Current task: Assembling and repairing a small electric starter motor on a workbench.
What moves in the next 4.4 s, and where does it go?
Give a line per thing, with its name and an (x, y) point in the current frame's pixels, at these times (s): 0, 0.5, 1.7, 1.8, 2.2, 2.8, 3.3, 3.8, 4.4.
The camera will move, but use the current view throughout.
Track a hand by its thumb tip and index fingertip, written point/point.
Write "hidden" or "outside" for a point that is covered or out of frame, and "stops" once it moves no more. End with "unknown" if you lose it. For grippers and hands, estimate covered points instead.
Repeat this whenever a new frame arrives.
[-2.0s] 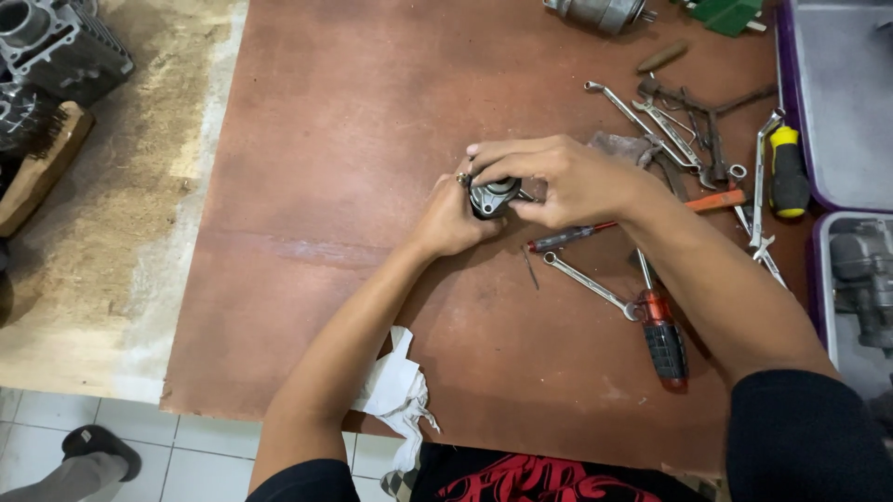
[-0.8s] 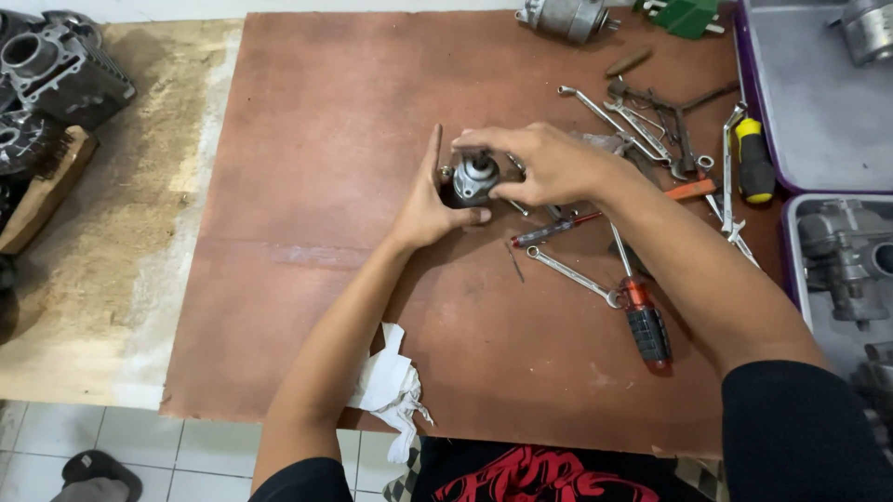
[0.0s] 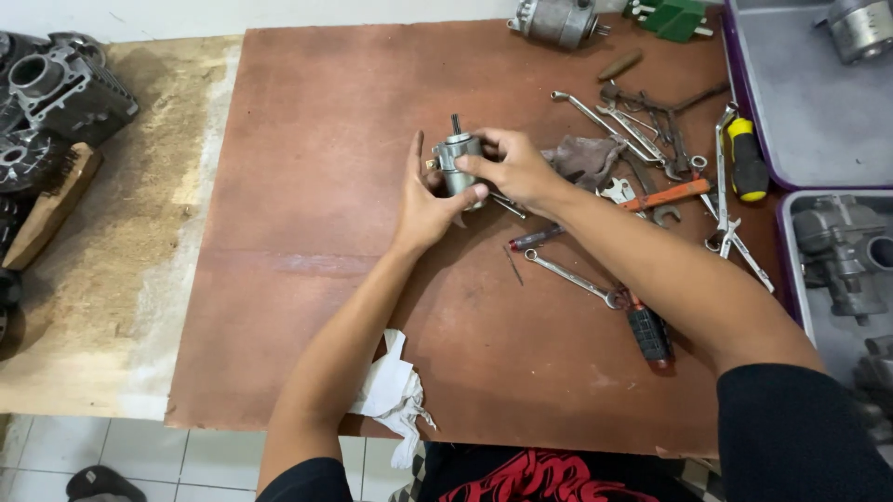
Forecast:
silver cylindrical motor housing: (465, 184) (471, 152) (449, 181) (454, 191) (467, 205) (477, 208) (474, 214) (473, 223) (473, 226)
cast metal motor end cap: (458, 153) (451, 121) (457, 153) (465, 164) (488, 184) (495, 181) (537, 149) (505, 178) (498, 187)
left hand: (484, 191)/(412, 133) (467, 180)/(418, 129) (471, 202)/(427, 128) (483, 210)/(441, 128) (486, 230)/(463, 133) (493, 234)/(487, 153) (486, 241)/(482, 193) stops
right hand: (455, 163)/(454, 139) (460, 121)/(449, 76) (455, 178)/(448, 105) (459, 196)/(448, 144) (483, 222)/(461, 166) (499, 210)/(485, 169) (545, 175)/(531, 138) (512, 200)/(498, 168) (505, 209)/(489, 174)

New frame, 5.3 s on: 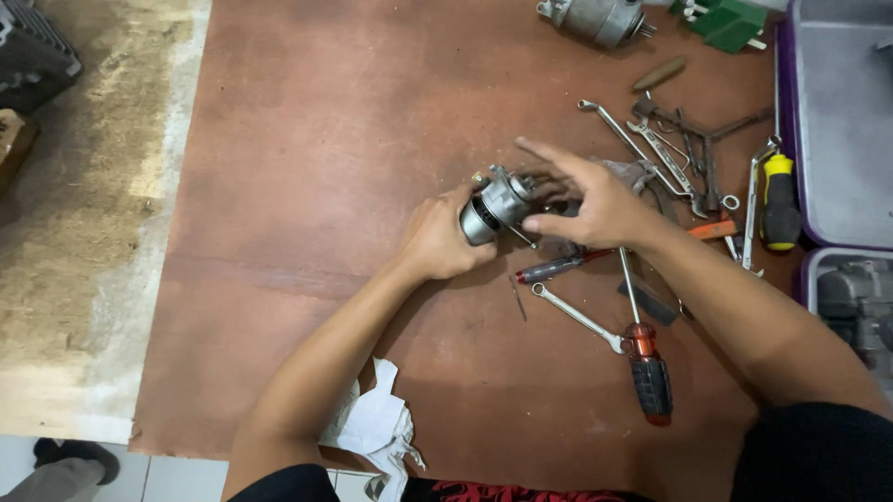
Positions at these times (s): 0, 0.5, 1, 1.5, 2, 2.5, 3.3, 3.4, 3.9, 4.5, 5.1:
silver cylindrical motor housing: (480, 222) (443, 200) (423, 177) (429, 185) (445, 179) (451, 177) (458, 171) (456, 171) (456, 167) (461, 176) (461, 178)
cast metal motor end cap: (504, 195) (452, 165) (420, 134) (420, 150) (430, 137) (436, 133) (452, 129) (449, 129) (448, 127) (451, 135) (452, 135)
long thin steel bolt: (511, 240) (511, 240) (511, 240) (511, 240) (511, 240) (511, 240) (500, 246) (506, 236) (490, 294) (463, 278) (463, 272)
left hand: (497, 250)/(485, 196) (482, 220)/(456, 178) (455, 171)/(437, 173) (470, 194)/(441, 170) (445, 206)/(442, 171) (461, 198)/(446, 163) (459, 189)/(443, 151) (456, 183)/(442, 150) (458, 182)/(441, 147) (471, 195)/(448, 147) (470, 198)/(445, 150)
right hand: (526, 227)/(518, 140) (494, 246)/(496, 185) (448, 246)/(464, 197) (436, 237)/(457, 194) (464, 204)/(466, 182) (520, 217)/(530, 211) (515, 227)/(530, 217) (517, 220)/(533, 211) (496, 252)/(512, 248) (467, 237)/(475, 222) (470, 224)/(484, 215)

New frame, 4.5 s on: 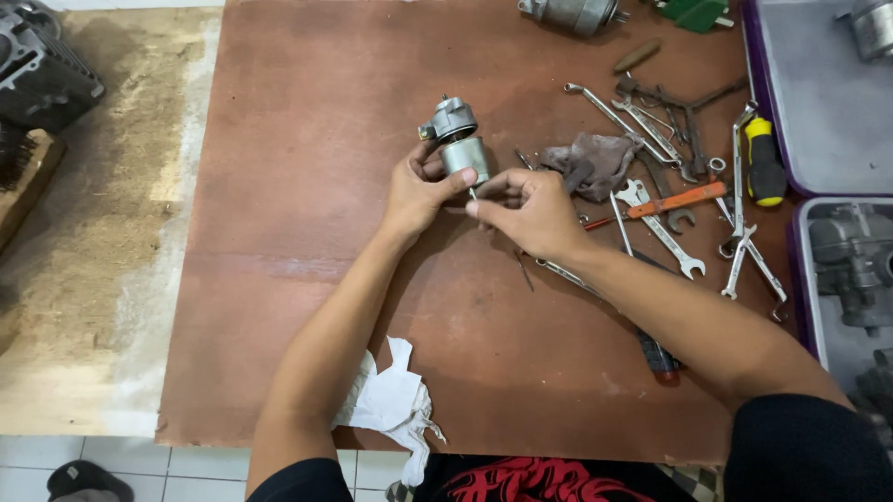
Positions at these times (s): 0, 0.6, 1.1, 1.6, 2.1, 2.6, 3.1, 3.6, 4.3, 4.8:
silver cylindrical motor housing: (465, 159) (465, 161) (462, 158) (445, 154) (454, 164) (490, 152) (484, 187) (485, 183) stops
cast metal motor end cap: (452, 121) (454, 122) (448, 119) (419, 125) (422, 131) (447, 134) (442, 184) stops
left hand: (475, 173)/(450, 137) (474, 175)/(448, 139) (468, 173)/(444, 138) (449, 165)/(425, 143) (465, 184)/(430, 145) (377, 140)/(458, 165) (449, 186)/(459, 153) (449, 171)/(456, 154) (451, 163)/(456, 150) (452, 164)/(457, 151)
right hand: (474, 210)/(481, 196) (476, 199)/(489, 189) (473, 193)/(491, 165) (458, 197)/(458, 145) (451, 204)/(460, 149) (489, 183)/(500, 125) (501, 214)/(494, 162) (501, 209)/(495, 161) (501, 202)/(499, 159) (520, 176)/(520, 168)

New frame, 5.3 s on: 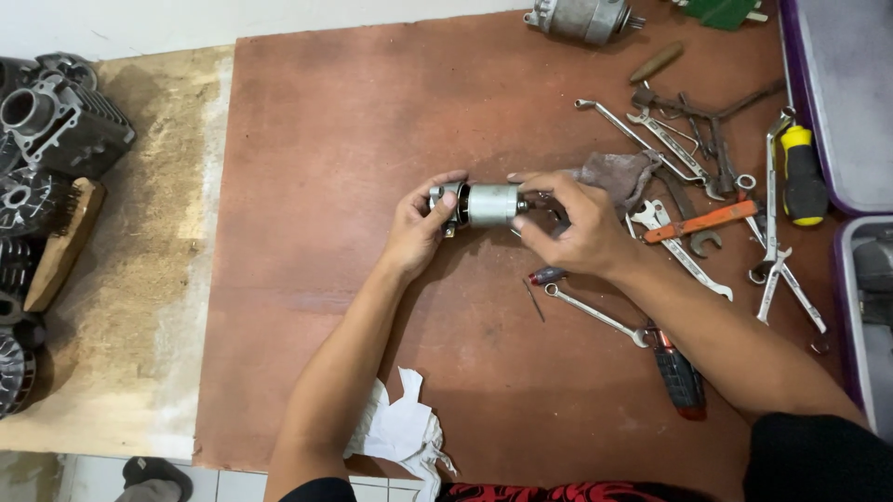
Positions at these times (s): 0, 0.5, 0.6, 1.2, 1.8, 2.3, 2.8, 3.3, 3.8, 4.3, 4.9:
left hand: (455, 192)/(463, 170) (449, 188)/(456, 166) (450, 187)/(457, 166) (446, 188)/(456, 172) (446, 188)/(457, 171) (443, 185)/(459, 168) (438, 181)/(455, 174) (448, 182)/(455, 174) (404, 175)/(431, 154) (448, 201)/(427, 165) (454, 209)/(444, 166)
right hand: (510, 217)/(517, 190) (504, 216)/(515, 200) (505, 213)/(513, 198) (515, 203)/(516, 199) (516, 205)/(518, 200) (508, 212)/(510, 208) (500, 226)/(502, 188) (492, 226)/(496, 197) stops

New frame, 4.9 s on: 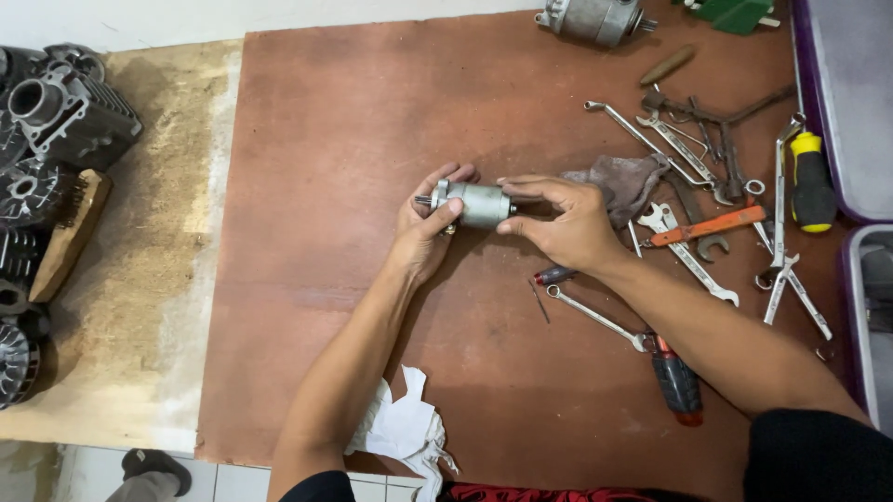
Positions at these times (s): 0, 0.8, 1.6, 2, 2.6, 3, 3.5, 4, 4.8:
left hand: (460, 206)/(451, 163) (460, 210)/(437, 167) (427, 197)/(450, 161) (476, 230)/(446, 160) (475, 216)/(454, 177) (489, 230)/(470, 185) (479, 219)/(460, 182) stops
right hand: (495, 226)/(501, 190) (505, 219)/(503, 203) (509, 218)/(514, 210) (504, 219)/(511, 212) (490, 240)/(496, 183) (493, 242)/(497, 190) (494, 241)/(497, 187) (514, 214)/(512, 209) (514, 221)/(517, 214)

